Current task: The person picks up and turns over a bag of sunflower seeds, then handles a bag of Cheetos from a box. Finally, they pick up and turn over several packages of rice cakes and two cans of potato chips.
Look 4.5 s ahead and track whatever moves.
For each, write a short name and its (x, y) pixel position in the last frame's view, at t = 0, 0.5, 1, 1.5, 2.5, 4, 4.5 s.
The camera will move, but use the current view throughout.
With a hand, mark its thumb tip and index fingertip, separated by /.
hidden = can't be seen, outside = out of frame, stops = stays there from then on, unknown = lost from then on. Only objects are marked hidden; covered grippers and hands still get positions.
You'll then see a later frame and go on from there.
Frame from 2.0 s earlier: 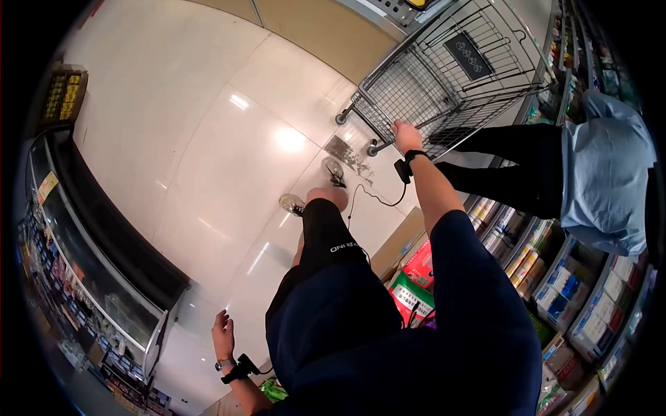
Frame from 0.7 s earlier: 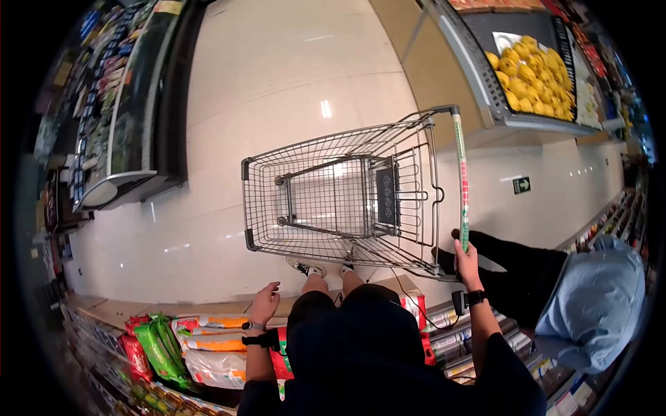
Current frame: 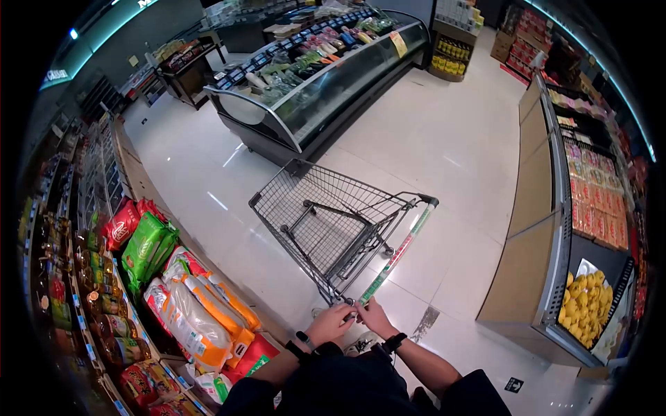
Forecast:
metal shopping cart: (335, 227) (245, 200) (200, 199) (181, 173) (150, 149) (152, 104) (152, 98)
left hand: (351, 319)/(354, 304) (251, 264)/(245, 264) (203, 249)/(201, 253) (175, 221)/(174, 225) (147, 171)/(148, 174) (145, 125)/(143, 128) (141, 119)/(140, 120)
right hand: (359, 304)/(365, 302) (318, 216)/(314, 208) (255, 212)/(262, 207) (215, 182)/(222, 179) (178, 138)/(181, 137) (166, 101)/(167, 101) (159, 97)/(160, 97)

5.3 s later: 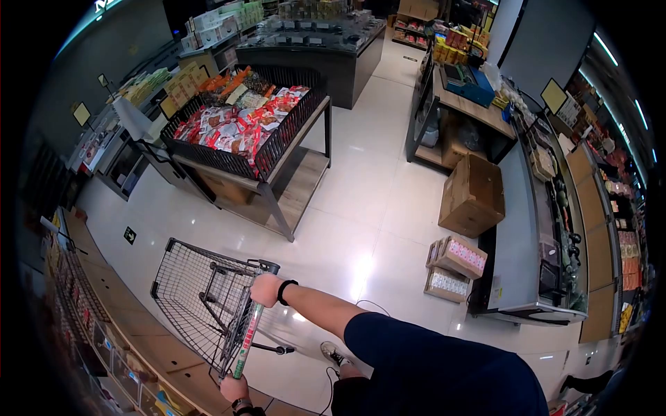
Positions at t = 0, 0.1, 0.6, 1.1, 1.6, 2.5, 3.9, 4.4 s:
metal shopping cart: (211, 304) (204, 304) (211, 334) (283, 379) (361, 383) (400, 287) (452, 150) (437, 141)
left hand: (237, 372)/(234, 376) (224, 371)/(221, 373) (231, 394)/(228, 396) outside outside (369, 366)/(355, 359) (427, 197)/(434, 183) (344, 142)/(346, 139)
right hand: (267, 297)/(267, 295) (255, 299)/(255, 297) (260, 328)/(262, 328) (354, 377)/(354, 374) (432, 397)/(433, 395) (445, 339)/(446, 332) (446, 191)/(448, 190) (418, 174)/(422, 184)

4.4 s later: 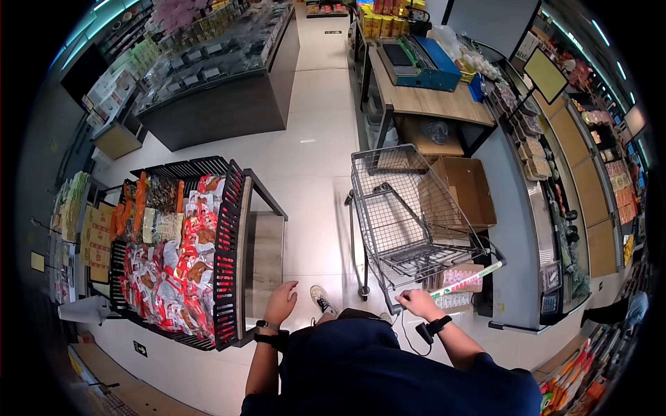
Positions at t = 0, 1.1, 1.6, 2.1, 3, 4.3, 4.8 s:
metal shopping cart: (414, 224) (407, 242) (406, 223) (394, 218) (356, 185) (353, 128) (359, 118)
left hand: (296, 291)/(297, 280) (307, 110)/(312, 108) (304, 83)/(310, 82) (264, 59)/(267, 58) (331, 30)/(335, 32) (348, 21)/(350, 25) (342, 23)/(345, 26)
right hand: (399, 295)/(406, 298) (376, 301)/(377, 311) (369, 181)/(372, 191) (337, 168)/(350, 179) (322, 125)/(326, 132) (334, 84)/(337, 88) (316, 95)/(317, 98)

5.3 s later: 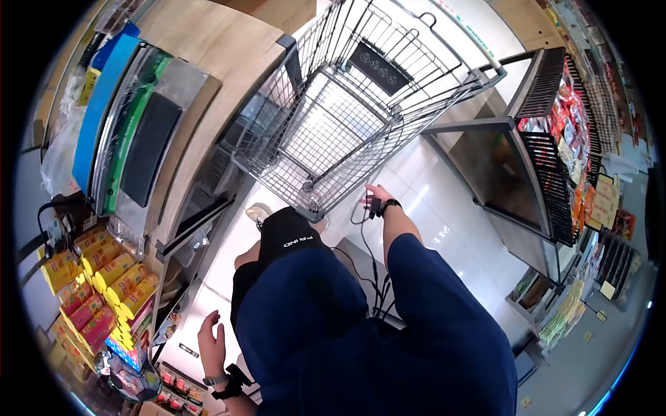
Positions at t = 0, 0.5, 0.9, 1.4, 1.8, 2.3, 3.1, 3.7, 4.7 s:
metal shopping cart: (349, 109) (349, 109) (349, 109) (349, 109) (333, 117) (317, 146) (302, 175) (276, 190) (260, 249)
right hand: (365, 184)/(378, 183) (426, 147)/(428, 142) (374, 191)/(378, 185) (328, 200)/(329, 180) (295, 217)/(301, 210) (283, 249)/(278, 241) (284, 267)/(295, 257) (263, 267)/(282, 257) (255, 309)/(265, 303)

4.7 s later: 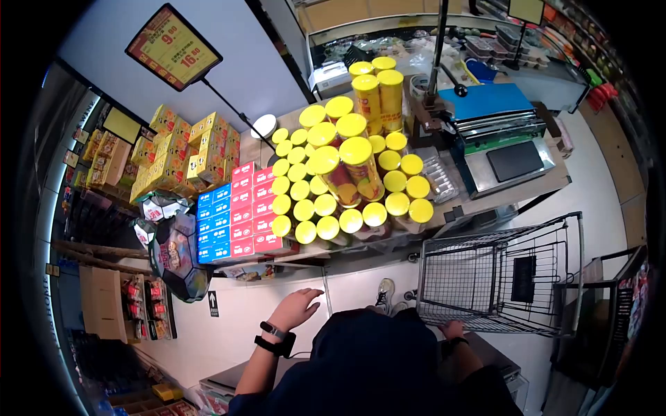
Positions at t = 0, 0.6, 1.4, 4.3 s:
left hand: (318, 303)/(322, 292) (338, 351)/(341, 340) (316, 336)/(328, 319) (126, 341)/(123, 335)
right hand: (436, 324)/(446, 325) (452, 327)/(455, 323) (380, 245)/(357, 240) (294, 332)/(293, 318)

